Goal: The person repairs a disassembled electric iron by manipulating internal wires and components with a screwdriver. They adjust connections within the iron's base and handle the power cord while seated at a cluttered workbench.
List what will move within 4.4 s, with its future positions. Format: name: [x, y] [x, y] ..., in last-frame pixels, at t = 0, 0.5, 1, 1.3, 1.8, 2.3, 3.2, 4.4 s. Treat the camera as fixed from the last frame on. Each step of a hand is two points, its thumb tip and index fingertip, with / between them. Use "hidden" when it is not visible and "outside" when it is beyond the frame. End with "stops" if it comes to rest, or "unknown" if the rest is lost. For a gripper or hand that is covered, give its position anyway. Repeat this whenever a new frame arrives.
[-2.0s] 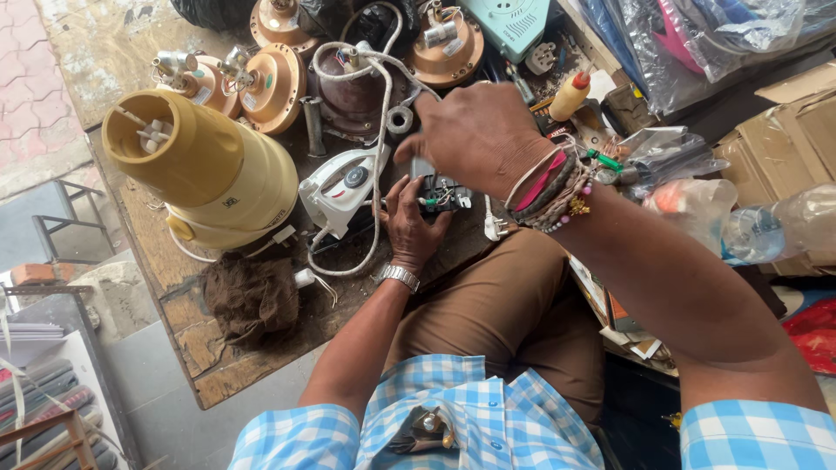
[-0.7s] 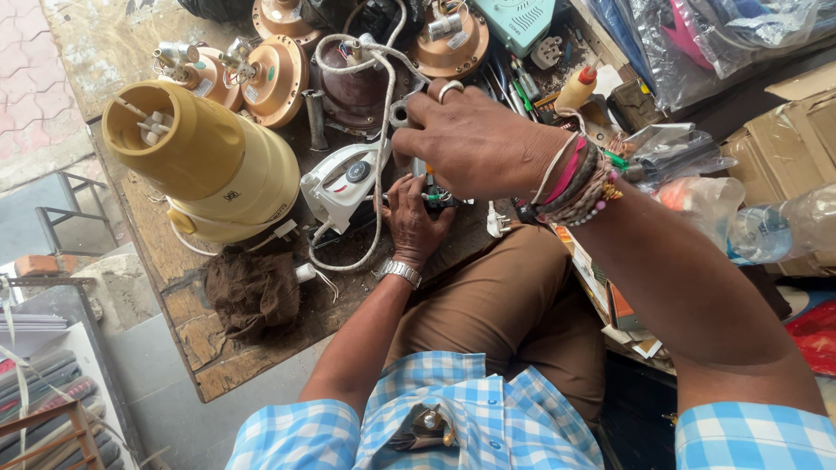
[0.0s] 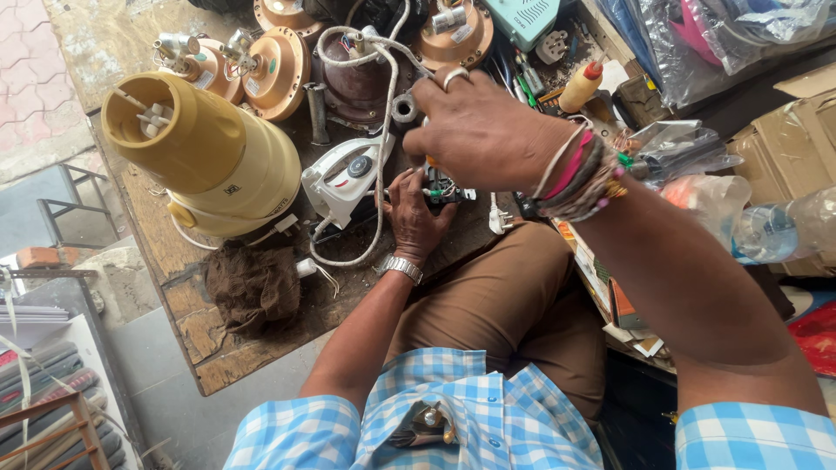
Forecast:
orange-handled screwdriver: [431, 163] [430, 154] [483, 117] [481, 138] [476, 143] [478, 144] [482, 147] [473, 156]
grey iron base: [443, 184] [445, 189] [445, 153] stops
right hand: [420, 153]/[407, 150] [417, 162]/[411, 110] [486, 115]/[484, 87] [478, 145]/[479, 118] [476, 148]/[476, 124] [461, 152]/[480, 145] [482, 147]/[490, 118] [472, 153]/[471, 132]

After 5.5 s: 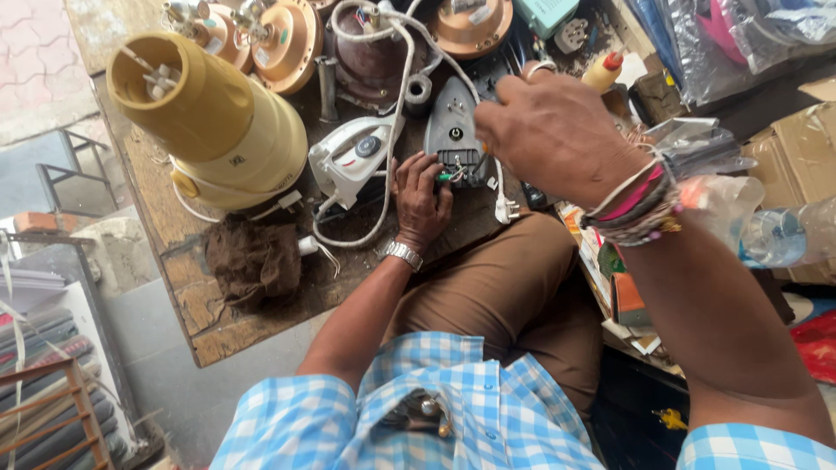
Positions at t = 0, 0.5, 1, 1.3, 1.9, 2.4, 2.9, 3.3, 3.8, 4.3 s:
orange-handled screwdriver: [486, 146] [491, 144] [492, 137] [499, 136] [508, 135] [594, 104] [561, 108] stops
white power cord with green sleeve: [389, 149] [372, 150] [383, 147] [387, 145] [389, 144] [396, 141] [408, 140] [399, 144] [405, 140] [416, 135]
left hand: [444, 186]/[441, 166] [429, 158]/[421, 164] [443, 171]/[438, 167] [444, 174]/[439, 166] [442, 174]/[437, 166] [443, 177]/[438, 166] [443, 177]/[438, 167] [439, 180]/[436, 167] [438, 180]/[435, 168] [446, 193]/[437, 176]
right hand: [482, 141]/[496, 126] [474, 133]/[481, 106] [473, 139]/[468, 116] [500, 134]/[485, 125] [513, 114]/[530, 99] [621, 109]/[625, 96] [512, 146]/[518, 141] [466, 171]/[471, 163] [471, 171]/[467, 164] [472, 170]/[471, 157]

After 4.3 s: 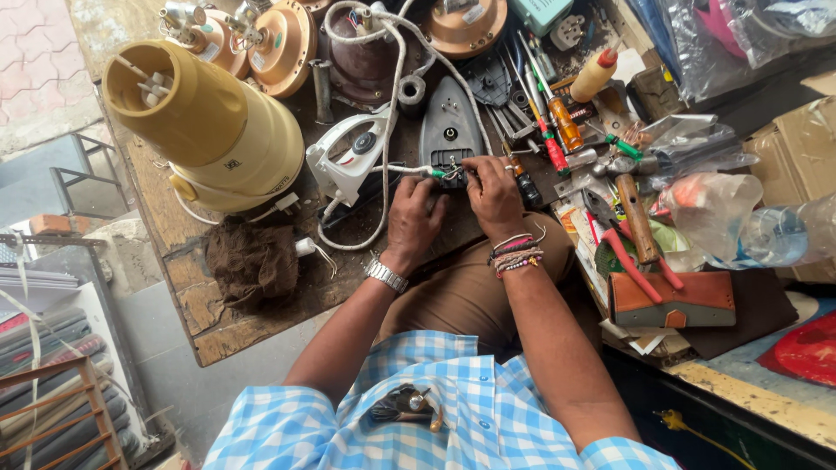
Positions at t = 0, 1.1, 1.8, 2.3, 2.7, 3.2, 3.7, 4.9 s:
left hand: [443, 198]/[434, 181] [441, 200]/[440, 191] [438, 207]/[438, 198] [435, 121]/[433, 118] [438, 116]/[432, 119] [450, 116]/[447, 111] [430, 194]/[424, 192] [435, 215]/[418, 183]
right hand: [469, 175]/[467, 162] [478, 170]/[478, 161] [480, 169]/[480, 162] [480, 168]/[480, 159] [480, 167]/[480, 161] [480, 167]/[480, 160] [483, 168]/[483, 161] [489, 166]/[500, 147]

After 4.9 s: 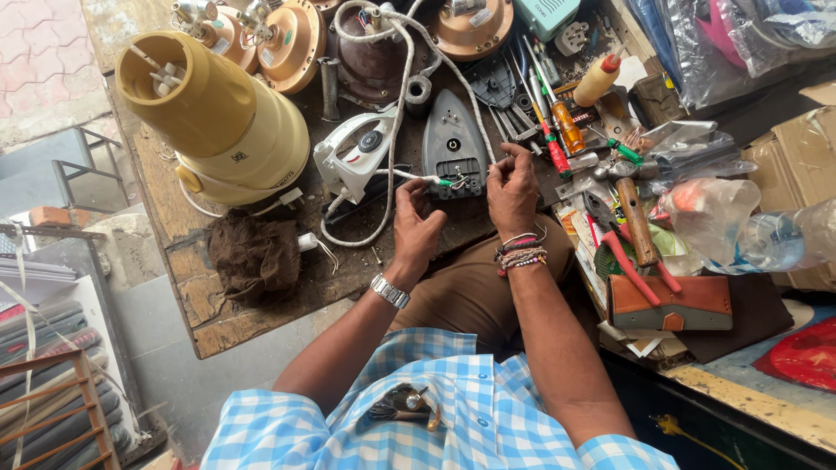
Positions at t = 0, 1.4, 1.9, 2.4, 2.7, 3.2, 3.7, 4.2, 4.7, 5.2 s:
left hand: [439, 211]/[423, 179] [431, 208]/[412, 175] [446, 205]/[435, 197] [437, 198]/[444, 200] [438, 198]/[445, 200] [435, 192]/[443, 197] [436, 191]/[445, 195] [439, 193]/[447, 197] [456, 139]/[427, 122] [428, 136]/[415, 115]
right hand: [494, 165]/[506, 146] [473, 182]/[474, 173] [502, 176]/[494, 166] [493, 174]/[491, 167] [492, 174]/[490, 166] [489, 171]/[489, 164] [491, 168]/[491, 163] [487, 167]/[494, 160] [475, 171]/[486, 157] [476, 173]/[485, 140]

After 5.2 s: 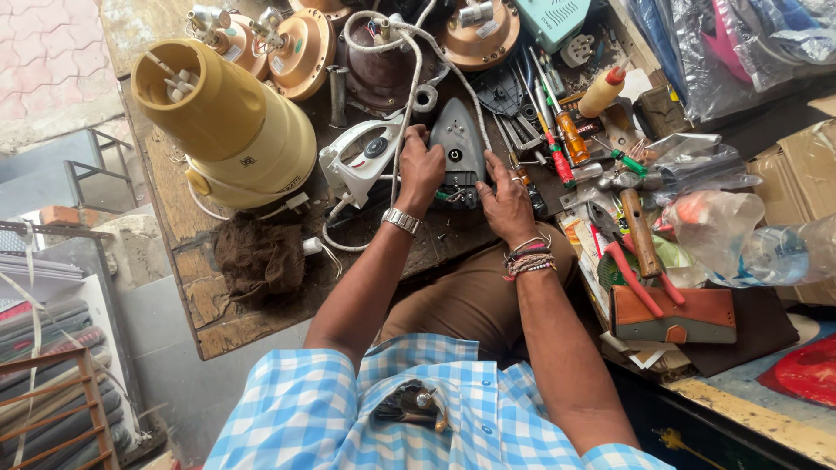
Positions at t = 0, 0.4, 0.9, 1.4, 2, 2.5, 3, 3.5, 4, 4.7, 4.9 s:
left hand: [433, 145]/[420, 124] [436, 140]/[417, 116] [435, 141]/[418, 121] [441, 144]/[424, 128] [444, 144]/[428, 130] [427, 204]/[429, 197] [438, 207]/[431, 210] [453, 191]/[455, 186] [451, 193]/[457, 187] [438, 183]/[438, 176] [437, 182]/[437, 175]
right hand: [480, 182]/[489, 150] [486, 179]/[491, 152] [485, 181]/[487, 150] [486, 182]/[490, 156] [493, 179]/[491, 156] stops

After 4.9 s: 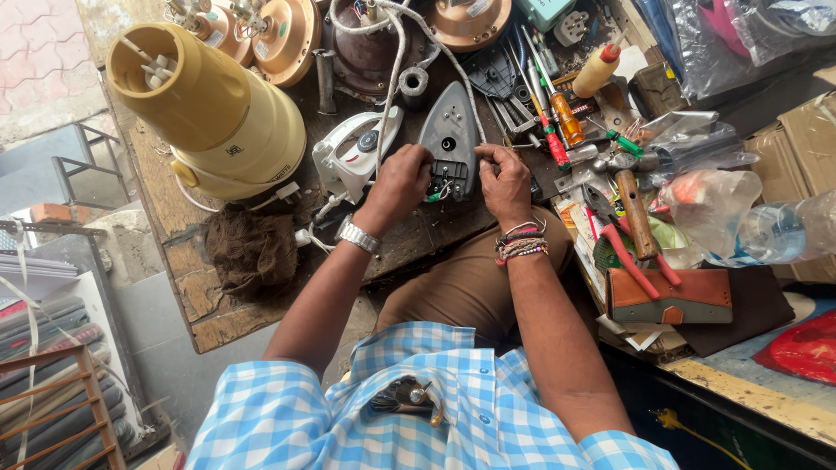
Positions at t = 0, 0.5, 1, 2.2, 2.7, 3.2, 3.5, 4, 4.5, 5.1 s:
grey iron base: [448, 145] [448, 144] [448, 143] [447, 145] [446, 145] [441, 144] [438, 141] [429, 137] [426, 138] [436, 149]
white power cord with green sleeve: [379, 154] [379, 154] [379, 154] [379, 154] [377, 155] [375, 152] [379, 144] [377, 137] stops
left hand: [428, 166]/[428, 160] [436, 175]/[438, 161] [428, 171]/[427, 152] [433, 161]/[407, 114] [457, 217]/[419, 163] [415, 177]/[411, 166] [410, 173]/[406, 157] [455, 176]/[396, 120] [444, 182]/[391, 121] [454, 193]/[398, 128]
right hand: [484, 159]/[478, 149] [483, 159]/[478, 149] [483, 160]/[479, 147] [485, 164]/[492, 131] [483, 153]/[492, 138] [475, 155]/[485, 141] [470, 163]/[484, 138] [476, 173]/[475, 135] [478, 169]/[475, 135] [493, 157]/[491, 136]

